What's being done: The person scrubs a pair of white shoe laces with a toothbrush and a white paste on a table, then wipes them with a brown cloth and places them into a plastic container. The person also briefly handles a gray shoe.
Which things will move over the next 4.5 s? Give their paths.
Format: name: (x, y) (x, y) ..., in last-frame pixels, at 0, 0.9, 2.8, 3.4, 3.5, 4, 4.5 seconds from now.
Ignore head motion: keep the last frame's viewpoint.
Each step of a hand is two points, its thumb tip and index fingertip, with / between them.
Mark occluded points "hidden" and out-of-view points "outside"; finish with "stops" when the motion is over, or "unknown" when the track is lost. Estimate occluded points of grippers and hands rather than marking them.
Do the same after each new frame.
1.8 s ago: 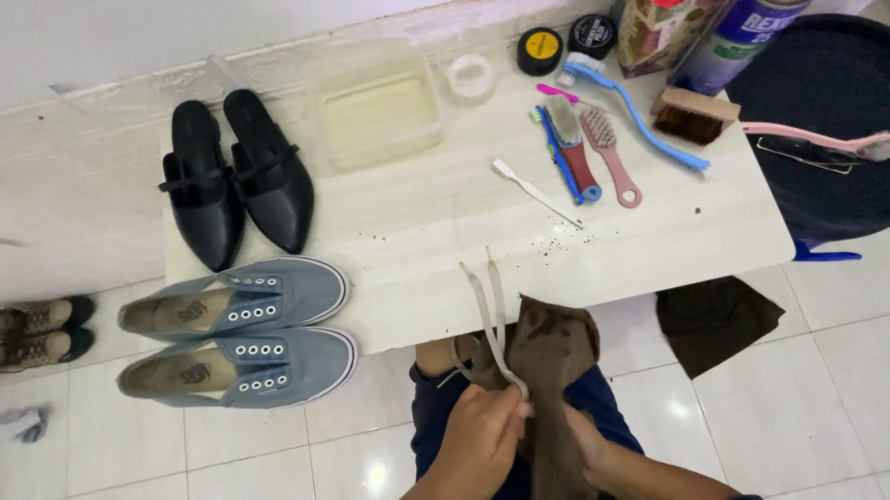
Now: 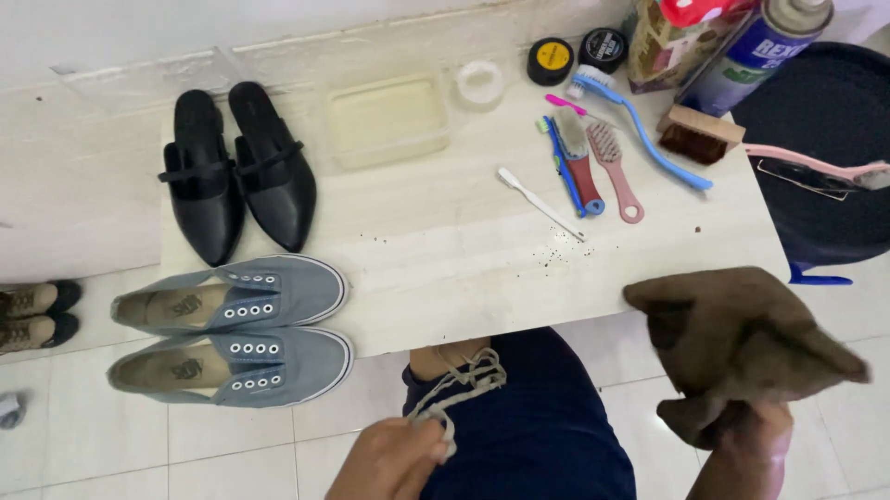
off-white shoelaces: (459, 389) (390, 369) (511, 343) (443, 327) (398, 297) (492, 232) (334, 20)
brown cloth: (737, 340) (480, 472) (480, 472) (480, 472) (480, 472) (480, 472) (494, 399)
left hand: (444, 445)/(432, 457) (415, 267)/(404, 315) (286, 413)/(281, 429) (362, 355)/(382, 361) (214, 333)/(268, 330) (430, 429)/(414, 363) (480, 444)/(483, 402)
right hand: (739, 390)/(736, 390) (474, 333)/(454, 300) (730, 299)/(731, 296) (455, 385)/(443, 368) (478, 353)/(474, 354) (579, 144)/(521, 135) outside

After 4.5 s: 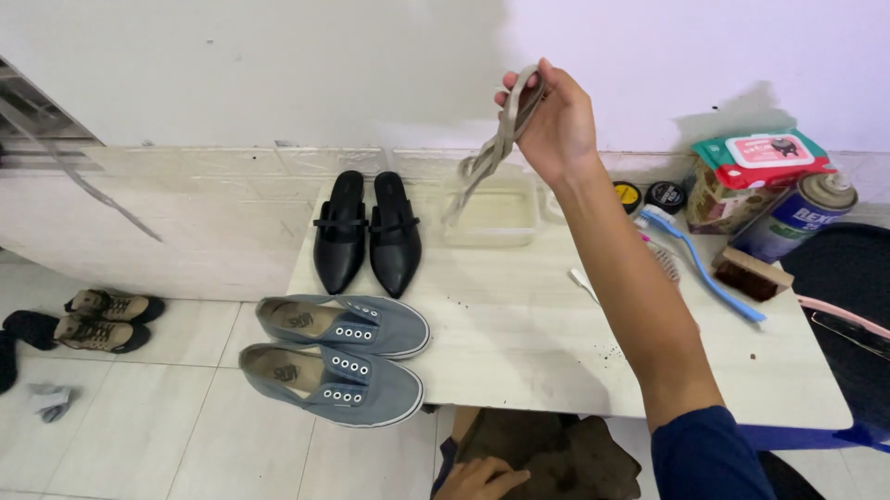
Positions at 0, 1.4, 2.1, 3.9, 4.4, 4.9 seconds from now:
off-white shoelaces: (501, 139) (491, 212) stops
brown cloth: (553, 451) (512, 447) outside outside outside (545, 405)
left hand: outside/(532, 471) (490, 467)/(480, 477) outside (447, 473)/(438, 459) outside (508, 428)/(489, 395)
right hand: (540, 67)/(535, 92) (544, 475)/(525, 444) outside outside outside (485, 351)/(476, 303)

